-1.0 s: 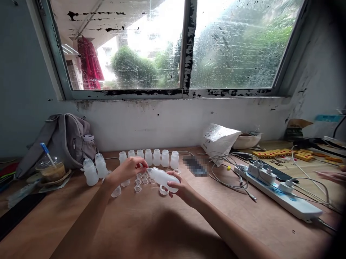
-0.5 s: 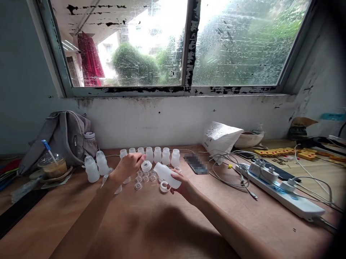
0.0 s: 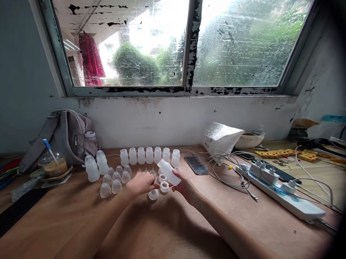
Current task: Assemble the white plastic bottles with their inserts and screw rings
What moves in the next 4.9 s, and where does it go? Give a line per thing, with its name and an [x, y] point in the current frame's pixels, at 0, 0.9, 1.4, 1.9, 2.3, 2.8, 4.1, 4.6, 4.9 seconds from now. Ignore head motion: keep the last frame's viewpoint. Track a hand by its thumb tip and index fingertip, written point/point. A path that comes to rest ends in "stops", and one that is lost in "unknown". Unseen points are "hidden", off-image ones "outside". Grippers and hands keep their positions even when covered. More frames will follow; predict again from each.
white plastic bottle: [169, 173] [118, 156] [115, 160] stops
white screw ring: [154, 194] [154, 194] [154, 194] [154, 194] [154, 196] [158, 194] [159, 203] [166, 204] [171, 195]
clear silicone nipple: [154, 190] [154, 191] [154, 191] [154, 191] [154, 191] [156, 193] [156, 201] [147, 186] [146, 184]
left hand: [159, 184]/[152, 186] [119, 149]/[117, 149] [116, 155]/[116, 156] [117, 155]/[116, 153] [157, 192]/[152, 186] [158, 195]/[158, 192] [155, 198]/[158, 198] [153, 187]/[151, 183] [149, 186]/[146, 184]
right hand: [174, 171]/[169, 171] [164, 180]/[164, 176] [164, 184]/[162, 180] [162, 187]/[162, 182] [160, 196]/[159, 187] [160, 199]/[155, 189] [163, 212]/[159, 200] [169, 209]/[166, 197] [173, 199]/[172, 191]

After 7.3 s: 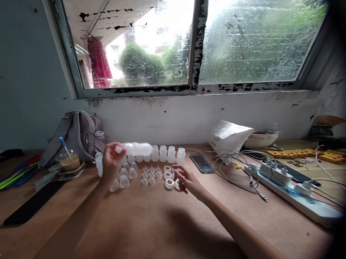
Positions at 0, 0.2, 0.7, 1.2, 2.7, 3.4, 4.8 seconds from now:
white plastic bottle: [141, 150] [166, 175] [169, 181] [170, 183] [177, 173] [170, 179] [166, 183]
clear domed bottle cap: [121, 149] [147, 180] [150, 188] [151, 188] [134, 179] stops
white screw ring: [129, 149] [153, 179] [156, 186] [157, 187] [165, 173] [157, 178] [151, 184]
clear silicone nipple: [123, 149] [148, 180] [152, 188] [152, 188] [160, 172] hidden [148, 184]
left hand: [125, 150]/[119, 145] [149, 180]/[146, 178] [153, 193]/[154, 185] [154, 192]/[156, 184] [136, 180]/[136, 174] [157, 182]/[158, 175] [157, 194]/[154, 180]
right hand: [176, 170]/[171, 169] [174, 173]/[171, 168] [171, 176]/[170, 175] [173, 174]/[173, 177] [182, 164]/[180, 169] [175, 172]/[174, 177] [172, 177]/[169, 178]

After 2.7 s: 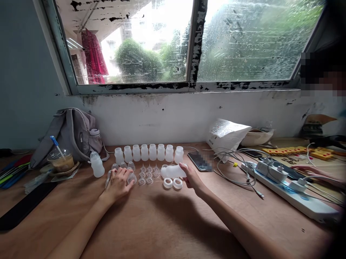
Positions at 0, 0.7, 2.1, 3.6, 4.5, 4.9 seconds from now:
white plastic bottle: [175, 172] [169, 178] [164, 183] [164, 174] [110, 159] [110, 160]
white screw ring: [163, 172] [155, 178] [149, 184] [153, 194] stops
clear silicone nipple: [158, 172] hidden [146, 184] [153, 191] stops
left hand: [133, 180]/[134, 174] [155, 182]/[156, 174] [155, 194]/[152, 180] [156, 159]/[155, 162] [110, 152]/[110, 154] [112, 151]/[110, 150]
right hand: [180, 163]/[179, 168] [173, 171]/[172, 176] [171, 177]/[168, 178] [170, 178]/[166, 169] [167, 180]/[168, 171] [167, 180]/[167, 172]

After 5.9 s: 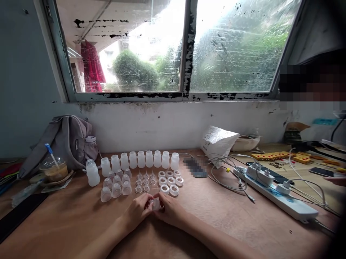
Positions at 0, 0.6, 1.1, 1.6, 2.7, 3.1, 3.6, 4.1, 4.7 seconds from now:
white screw ring: [156, 205] [159, 209] [186, 201] [189, 189] [184, 190] stops
clear silicone nipple: [152, 204] [155, 208] [152, 188] stops
white plastic bottle: [93, 176] [93, 176] [93, 176] [93, 176] [92, 172] [108, 171] [154, 199] [164, 193] [169, 195]
clear domed bottle cap: [90, 164] [90, 164] [90, 164] [90, 164] [91, 164] [106, 156] [137, 186] [147, 199] [147, 204]
white screw ring: [91, 169] [91, 169] [91, 169] [91, 169] [91, 168] [107, 161] [143, 191] [152, 198] [155, 200]
clear silicone nipple: hidden hidden hidden hidden hidden [106, 157] [139, 188] [148, 199] [149, 202]
left hand: [152, 204]/[155, 203] [154, 209]/[158, 208] [155, 190]/[154, 186] [157, 188]/[153, 185] [101, 169]/[85, 165] [115, 171]/[107, 166] [150, 198]/[148, 183] [155, 205]/[152, 192] [150, 189]/[155, 204]
right hand: [156, 213]/[154, 201] [159, 218]/[157, 208] [189, 210]/[182, 198] [192, 197]/[186, 185] unknown

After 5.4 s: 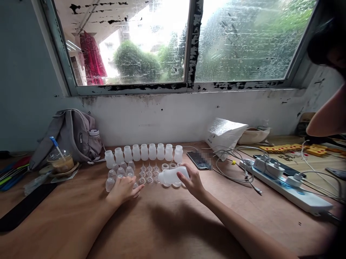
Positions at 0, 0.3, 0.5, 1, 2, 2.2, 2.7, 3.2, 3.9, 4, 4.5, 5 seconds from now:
white plastic bottle: [176, 176] [169, 180] [164, 183] [160, 190] [170, 179] [169, 179] [168, 185] [164, 185] [168, 178] [168, 178] [170, 168] [160, 179]
white screw ring: [162, 178] [154, 182] [149, 186] [145, 191] [155, 180] [154, 181] [153, 187] [149, 186] [154, 181] [153, 182] [151, 188] [154, 197]
clear silicone nipple: [157, 178] hidden hidden hidden [150, 181] [148, 180] [148, 188] [148, 185] [150, 182] [148, 182] [149, 185] [154, 193]
left hand: [142, 185]/[134, 184] [145, 186]/[144, 175] [151, 192]/[151, 178] [144, 193]/[145, 191] [146, 184]/[149, 180] [144, 183]/[145, 182] [144, 188]/[145, 190] [152, 192]/[151, 182] [146, 186]/[149, 180] [145, 186]/[148, 183] [149, 183]/[144, 197] [146, 175]/[146, 174]

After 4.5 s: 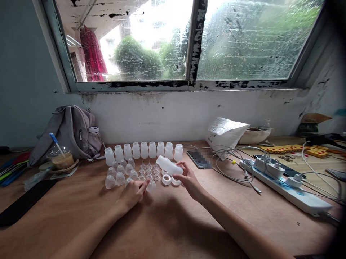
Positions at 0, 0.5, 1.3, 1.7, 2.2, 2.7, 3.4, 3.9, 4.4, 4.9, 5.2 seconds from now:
white plastic bottle: [170, 167] [160, 177] [100, 165] [100, 163] stops
white screw ring: [151, 186] [153, 195] [153, 195] [153, 195] [156, 192] [158, 192] [158, 196] [158, 196] [163, 190] [165, 190] [166, 190]
clear silicone nipple: [149, 183] [153, 191] [153, 191] [153, 191] [155, 190] [155, 191] [155, 195] [154, 195] [150, 196] [142, 156] [145, 161]
left hand: [148, 181]/[144, 195] [146, 173]/[146, 172] [98, 158]/[99, 158] [101, 157]/[99, 154] [157, 195]/[157, 190] [155, 194]/[157, 189] [151, 196]/[155, 193] [151, 197]/[155, 193] [151, 196]/[152, 193] [145, 156]/[142, 153] [147, 156]/[143, 155]
right hand: [173, 174]/[177, 167] [167, 187]/[166, 183] [166, 185]/[163, 174] [162, 190]/[160, 181] [157, 199]/[156, 191] [160, 198]/[155, 186] [159, 204]/[156, 193] [159, 203]/[155, 191] [162, 195]/[160, 185] [166, 193]/[165, 189] [168, 190]/[165, 187]

